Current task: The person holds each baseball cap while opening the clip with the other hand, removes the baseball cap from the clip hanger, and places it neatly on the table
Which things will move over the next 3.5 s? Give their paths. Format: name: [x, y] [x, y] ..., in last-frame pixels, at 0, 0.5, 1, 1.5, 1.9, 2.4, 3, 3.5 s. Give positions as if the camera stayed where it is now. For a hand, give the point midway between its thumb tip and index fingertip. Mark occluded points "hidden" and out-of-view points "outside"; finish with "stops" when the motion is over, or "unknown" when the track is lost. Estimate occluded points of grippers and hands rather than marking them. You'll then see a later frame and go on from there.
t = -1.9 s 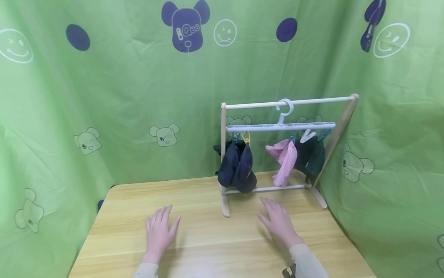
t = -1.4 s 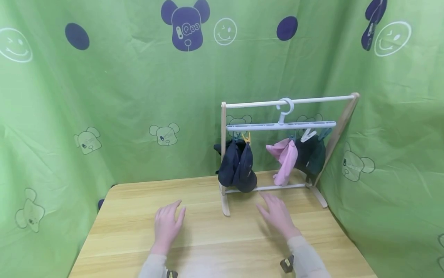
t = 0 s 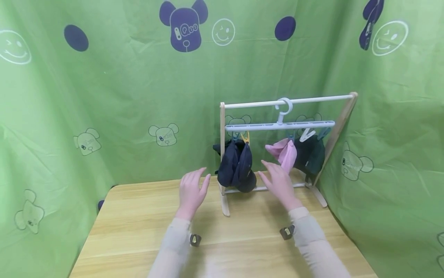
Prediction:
left hand: [219, 171] [223, 162] [228, 154] [236, 143] [245, 134] [249, 125] [257, 112] unknown
right hand: [270, 166] [282, 158] [301, 146] [321, 126] [330, 111] [336, 102] [337, 95] [332, 91]

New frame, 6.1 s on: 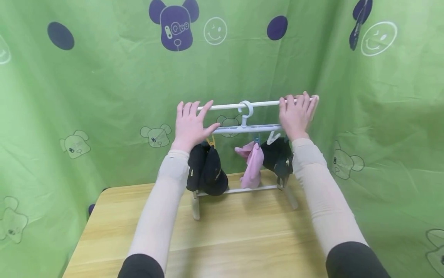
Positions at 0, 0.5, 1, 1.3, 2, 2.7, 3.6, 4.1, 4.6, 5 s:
wooden hanging rack: [244, 150] [239, 150] [232, 151] [226, 152] [213, 153] [205, 154] [199, 155] stops
light blue clip hanger: [243, 129] [238, 130] [230, 130] [224, 131] [210, 132] [201, 133] [196, 134] stops
navy baseball cap with white lettering: [196, 168] [192, 168] [186, 169] [179, 170] [165, 171] [159, 173] [151, 177] stops
left hand: [227, 113] [221, 114] [212, 114] [205, 115] [190, 114] [180, 114] [174, 114] stops
right hand: [294, 99] [287, 100] [279, 100] [272, 101] [258, 102] [249, 103] [244, 102] stops

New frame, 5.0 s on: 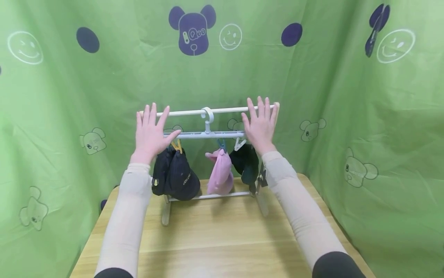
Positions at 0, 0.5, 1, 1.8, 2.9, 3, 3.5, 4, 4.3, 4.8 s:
right hand: [256, 106] [256, 109] [257, 114] [250, 129] [231, 148] [229, 149] [219, 153] [214, 157] [212, 158] [205, 162]

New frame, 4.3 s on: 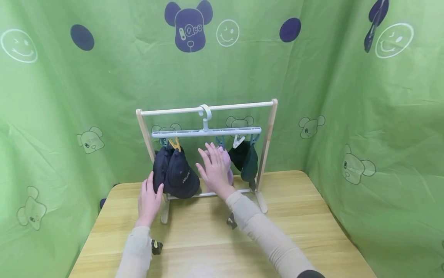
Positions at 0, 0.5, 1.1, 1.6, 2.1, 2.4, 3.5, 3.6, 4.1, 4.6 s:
navy baseball cap with white lettering: [160, 170] [160, 170] [160, 170] [160, 170] [164, 175] [164, 178] [168, 186] stops
left hand: [169, 177] [169, 177] [170, 180] [170, 181] [174, 182] [177, 184] [179, 187] [179, 187] [176, 189] [170, 190]
right hand: [210, 156] [203, 160] [195, 163] [189, 164] [178, 164] [173, 162] [179, 152] stops

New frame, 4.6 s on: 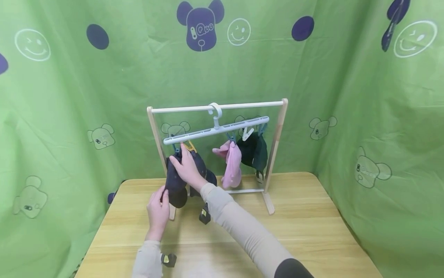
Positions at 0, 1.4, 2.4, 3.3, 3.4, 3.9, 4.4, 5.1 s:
navy baseball cap with white lettering: [176, 181] [170, 182] [170, 184] [167, 186] [167, 185] [168, 187] [169, 189] [172, 191]
left hand: [178, 187] [166, 186] [168, 187] [162, 183] stops

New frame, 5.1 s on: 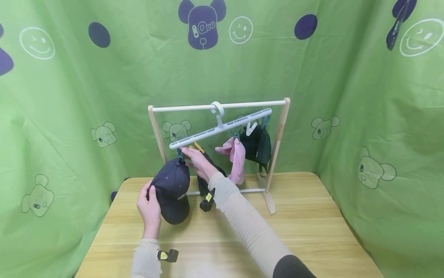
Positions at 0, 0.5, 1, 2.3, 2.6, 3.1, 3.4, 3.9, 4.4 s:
navy baseball cap with white lettering: [173, 190] [173, 191] [171, 195] [162, 202] [158, 203] [153, 205] [151, 207] [144, 212] [138, 217]
left hand: [164, 183] [165, 183] [164, 185] [155, 191] [152, 193] [146, 196] [141, 199] [131, 206] [122, 215]

